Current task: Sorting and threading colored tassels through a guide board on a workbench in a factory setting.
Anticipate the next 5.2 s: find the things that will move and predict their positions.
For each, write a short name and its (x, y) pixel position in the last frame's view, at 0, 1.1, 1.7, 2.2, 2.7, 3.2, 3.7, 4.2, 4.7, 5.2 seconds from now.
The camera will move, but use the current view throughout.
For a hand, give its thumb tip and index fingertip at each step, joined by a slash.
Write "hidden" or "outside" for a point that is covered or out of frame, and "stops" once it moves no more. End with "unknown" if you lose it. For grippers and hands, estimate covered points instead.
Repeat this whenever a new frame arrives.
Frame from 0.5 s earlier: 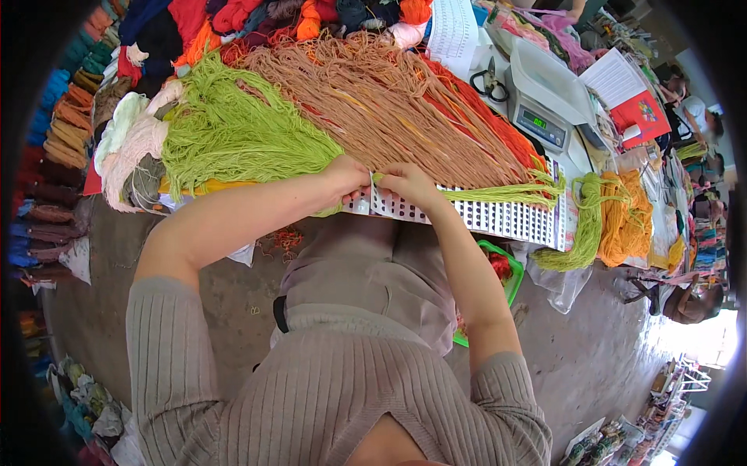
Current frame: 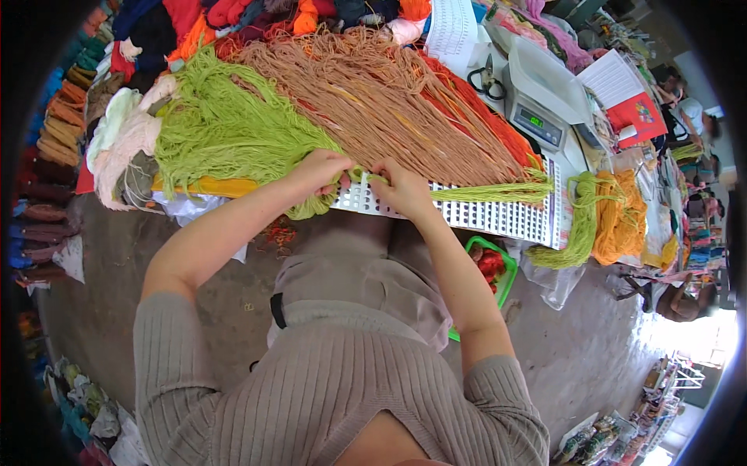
thin green yarn tassel: (473, 193) (466, 195) (337, 152) (315, 142) (328, 152) (323, 140) (322, 144) (308, 127) (278, 102) (282, 114)
thick green yarn bundle: (268, 154) (275, 153) (251, 140) (260, 157) (258, 164) (250, 156) (249, 158) (242, 131) (212, 100) (163, 14)
left hand: (356, 164)/(355, 174) (371, 182)/(376, 180) (298, 121)/(303, 132) (352, 167)/(351, 155) (353, 184)/(345, 179) (350, 169)/(348, 160) (352, 178)/(349, 170) (256, 90)/(269, 79) (209, 25)/(216, 14) unknown
right hand: (375, 182)/(380, 172) (378, 185)/(383, 170) (370, 185)/(376, 174) (397, 178)/(404, 178) (390, 178)/(393, 172) (365, 185)/(381, 174) stops

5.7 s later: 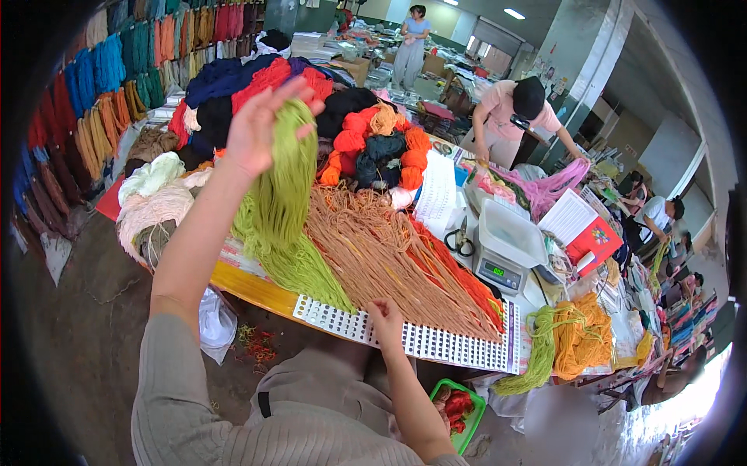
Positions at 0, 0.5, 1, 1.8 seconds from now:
thick green yarn bundle: (286, 172) (322, 201) (315, 212) (215, 191)
thin green yarn tassel: hidden hidden (361, 196) (458, 291)
left hand: (267, 84)/(302, 75) (303, 114)/(371, 125) (338, 143)/(374, 155) (187, 104)/(198, 97)
right hand: (370, 303)/(372, 302) (368, 192)/(364, 187) (370, 215)/(358, 222) (575, 253)/(565, 254)

